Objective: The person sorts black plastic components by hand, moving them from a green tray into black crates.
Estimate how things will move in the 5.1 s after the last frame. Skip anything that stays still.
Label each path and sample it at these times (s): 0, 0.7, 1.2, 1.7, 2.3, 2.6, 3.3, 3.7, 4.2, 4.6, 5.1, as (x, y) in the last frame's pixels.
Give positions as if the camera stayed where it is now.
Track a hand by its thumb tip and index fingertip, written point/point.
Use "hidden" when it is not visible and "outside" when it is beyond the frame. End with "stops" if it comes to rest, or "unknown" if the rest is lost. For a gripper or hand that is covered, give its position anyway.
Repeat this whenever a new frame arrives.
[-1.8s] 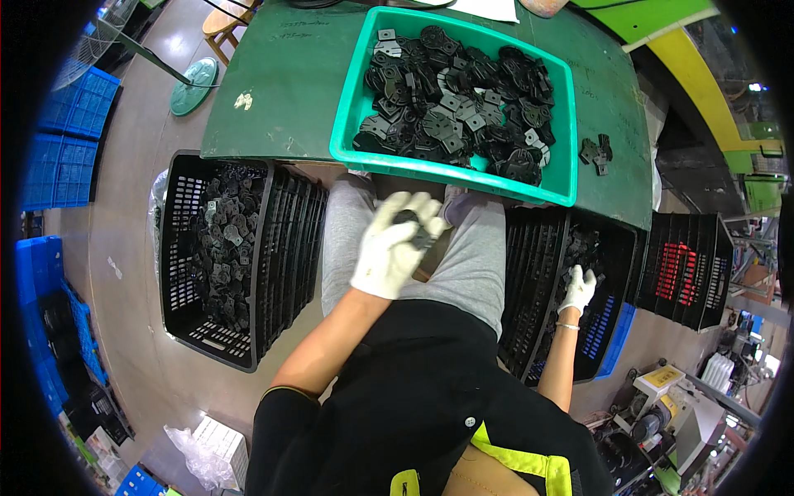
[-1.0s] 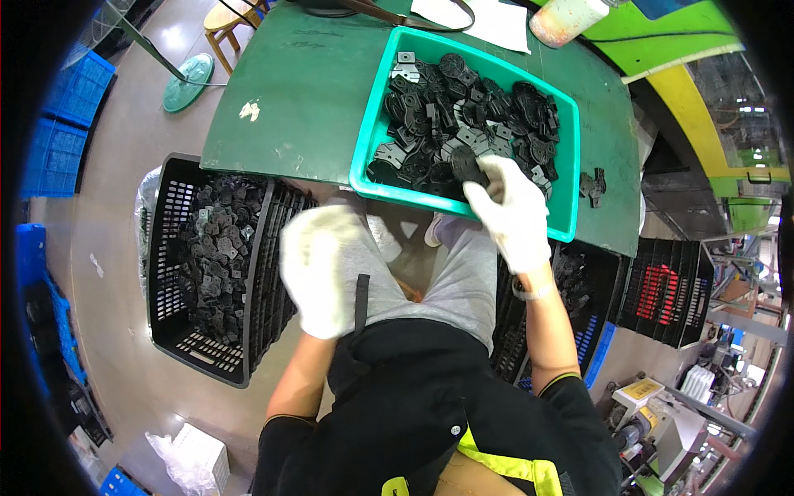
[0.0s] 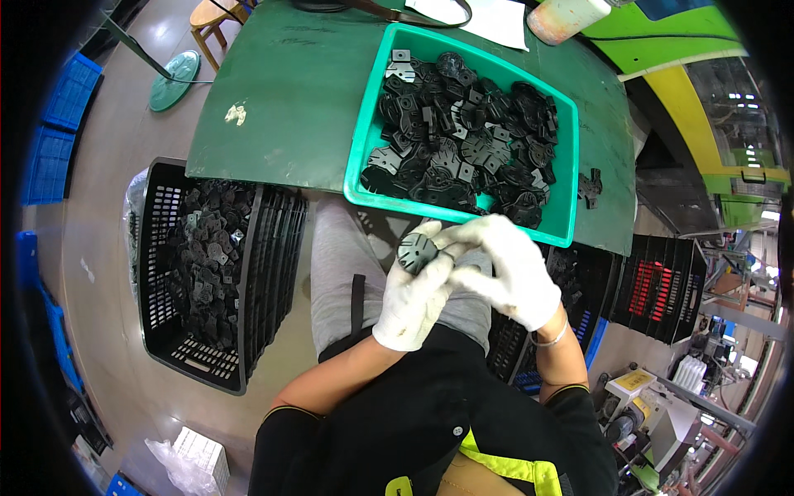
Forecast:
stack of black plastic parts: (417, 252) (433, 255) (450, 259) (456, 268) (370, 246) hidden hidden hidden hidden hidden hidden
small pile of black plastic parts: (589, 187) (589, 187) (589, 187) (589, 187) (589, 187) (589, 187) (589, 187) (589, 187) (577, 193) (556, 248) (572, 329)
left hand: (439, 262)/(435, 225) (403, 237)/(436, 218) (394, 246)/(442, 224) (400, 254)/(451, 231) (381, 257)/(368, 231) (205, 302)/(187, 303) (266, 240)/(246, 222) (403, 269)/(405, 251) (541, 233)/(531, 240) (533, 215)/(540, 225) (566, 302)/(565, 310)
right hand: (466, 254)/(474, 227) (474, 244)/(485, 206) (455, 280)/(464, 244) (458, 289)/(474, 258) (442, 298)/(451, 268) (433, 291)/(438, 269) (522, 180)/(521, 172) (603, 186)/(605, 182) (573, 174)/(574, 166) (547, 240)/(553, 227) (568, 323)/(565, 312)

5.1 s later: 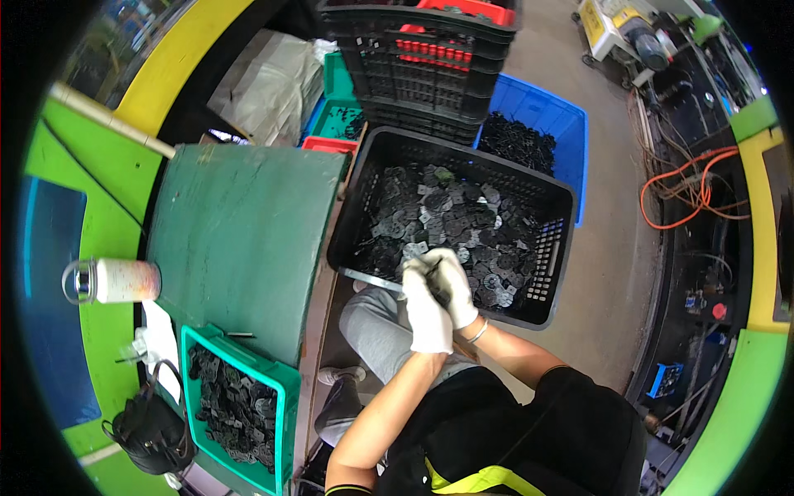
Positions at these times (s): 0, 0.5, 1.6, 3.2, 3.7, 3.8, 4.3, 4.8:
small pile of black plastic parts: (437, 280) (558, 143) hidden hidden hidden hidden hidden hidden
stack of black plastic parts: hidden hidden hidden hidden (268, 455) (276, 471) (265, 470) (265, 469)
left hand: (405, 272)/(423, 262) (493, 220)/(504, 224) (365, 375)/(379, 364) unknown
right hand: (440, 262)/(426, 260) (575, 142)/(564, 133) (567, 115)/(568, 108) (252, 426)/(236, 422) (263, 455)/(257, 446) (274, 469)/(272, 461) (251, 412)/(244, 400) (253, 431)/(252, 418)

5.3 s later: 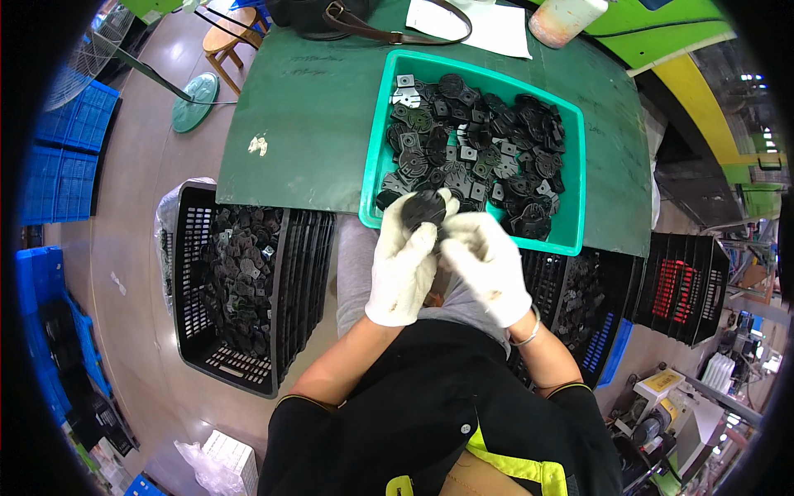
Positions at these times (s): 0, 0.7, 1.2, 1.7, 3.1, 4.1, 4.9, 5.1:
stack of black plastic parts: (423, 213) (408, 230) (424, 224) (422, 225) (437, 253) hidden hidden hidden
round black plastic parts: hidden (474, 155) (447, 229) (459, 226) (502, 246) hidden hidden hidden
left hand: (427, 225)/(419, 191) (416, 234)/(404, 201) (416, 231)/(420, 191) (394, 232)/(417, 188) (460, 279)/(477, 208) (244, 272)/(220, 272) (427, 243)/(434, 219) (432, 245)/(441, 223)
right hand: (447, 244)/(449, 226) (463, 164)/(473, 152) (446, 247)/(455, 213) (459, 255)/(478, 227) (505, 264)/(517, 245) (530, 208)/(530, 195) (482, 209)/(493, 188) (485, 181)/(495, 165)

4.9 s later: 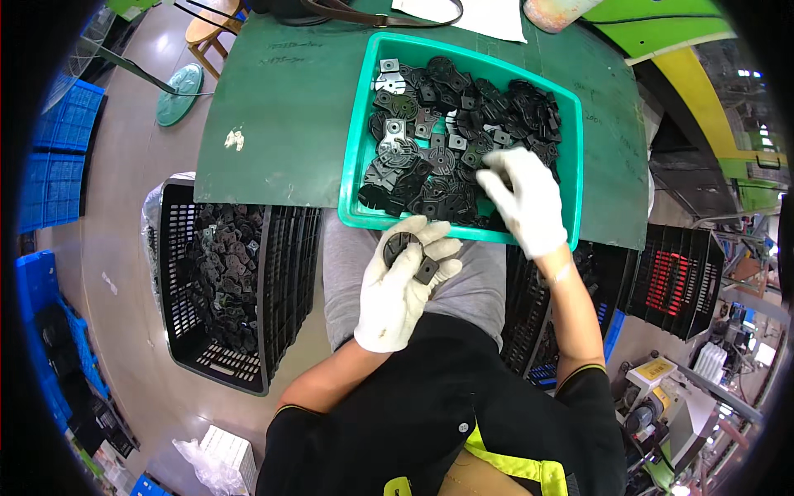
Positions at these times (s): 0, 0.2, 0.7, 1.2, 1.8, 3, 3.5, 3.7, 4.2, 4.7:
stack of black plastic parts: (408, 255) (413, 255) (415, 252) (431, 248) (448, 260) hidden hidden hidden hidden hidden
stack of black plastic parts: hidden hidden hidden hidden hidden hidden (518, 152) (483, 202) (433, 220) (436, 215)
left hand: (410, 243)/(418, 216) (416, 244)/(425, 219) (418, 242)/(429, 218) (407, 234)/(437, 208) (417, 241)/(459, 225) (504, 277)/(517, 267) (470, 238)/(484, 214) (465, 235)/(466, 196) (434, 222)/(438, 191) (422, 214)/(436, 185)
right hand: (470, 204)/(481, 181) (473, 172)/(483, 155) (479, 160)/(474, 152) (523, 175)/(519, 160) (458, 271)/(469, 247) (512, 161)/(497, 146) (529, 171)/(511, 162) (497, 227)/(485, 224) (471, 132)/(463, 115) (504, 136)/(493, 124)

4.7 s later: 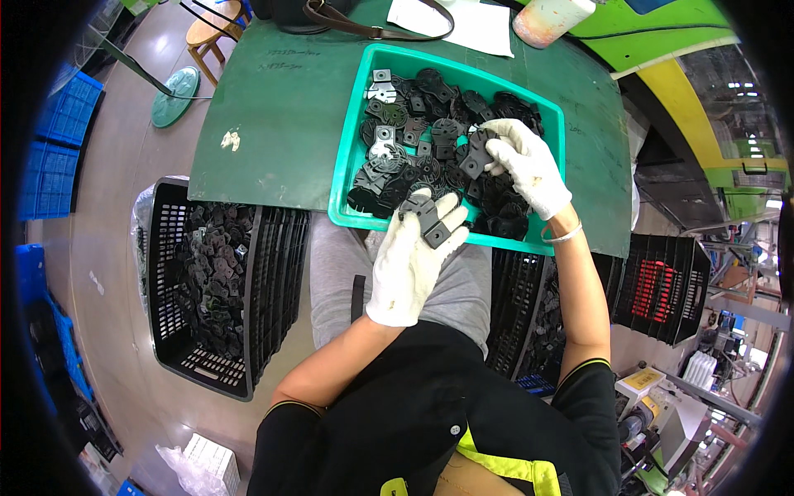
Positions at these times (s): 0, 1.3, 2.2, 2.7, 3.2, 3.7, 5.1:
stack of black plastic parts: (424, 217) (434, 228) (458, 263) (461, 270) (349, 248) hidden hidden
round black plastic part: hidden (493, 201) (534, 241) (589, 260) hidden hidden hidden
left hand: (411, 215)/(425, 189) (447, 233)/(444, 200) (475, 276)/(469, 236) (481, 283)/(458, 226) (344, 246)/(340, 224) (198, 256)/(181, 254) (440, 201)/(433, 175)
right hand: (492, 145)/(482, 134) (492, 204)/(492, 188) (527, 261)/(535, 240) (585, 270)/(581, 264) (579, 283)/(587, 285) (493, 139)/(512, 132) (470, 153)/(466, 135)

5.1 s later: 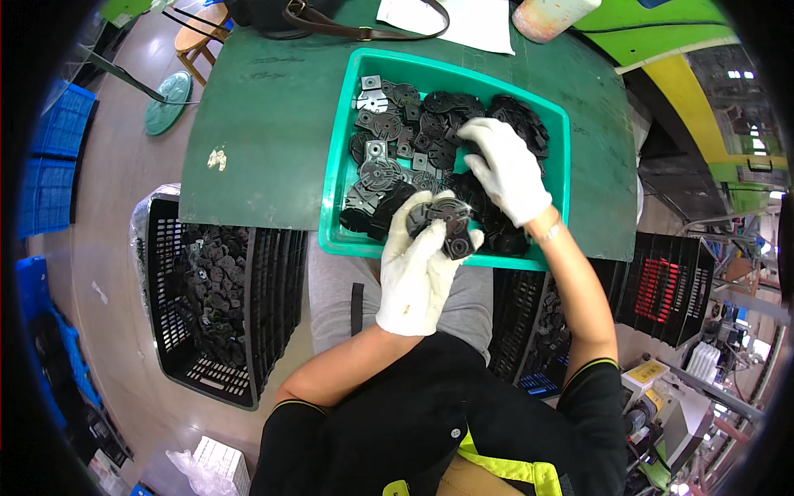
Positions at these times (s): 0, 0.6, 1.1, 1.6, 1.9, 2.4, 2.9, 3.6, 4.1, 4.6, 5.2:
stack of black plastic parts: (442, 224) (442, 220) (425, 234) (443, 241) (453, 264) (469, 287) hidden hidden hidden hidden hidden
round black plastic part: hidden hidden (419, 321) (434, 281) (455, 273) (469, 292) hidden hidden hidden hidden hidden
stack of black plastic parts: hidden hidden hidden hidden hidden hidden hidden (487, 193) (430, 265) (438, 264) (425, 268)
left hand: (435, 223)/(428, 192) (397, 211)/(423, 187) (379, 217)/(422, 192) (379, 243)/(441, 202) (394, 243)/(455, 223) (442, 243)/(495, 255) (454, 275)/(493, 271) (465, 260)/(446, 206) (439, 256)/(446, 226) (445, 254)/(444, 220) (433, 255)/(430, 227)
right hand: (468, 163)/(463, 144) (484, 200)/(504, 180) (427, 341)/(438, 305) (428, 310)/(457, 284) (450, 296)/(472, 282) (465, 301)/(494, 265) (578, 294)/(593, 287) (492, 212)/(495, 186) (490, 165)/(496, 148) (486, 144)/(489, 146) (479, 198)/(480, 178)

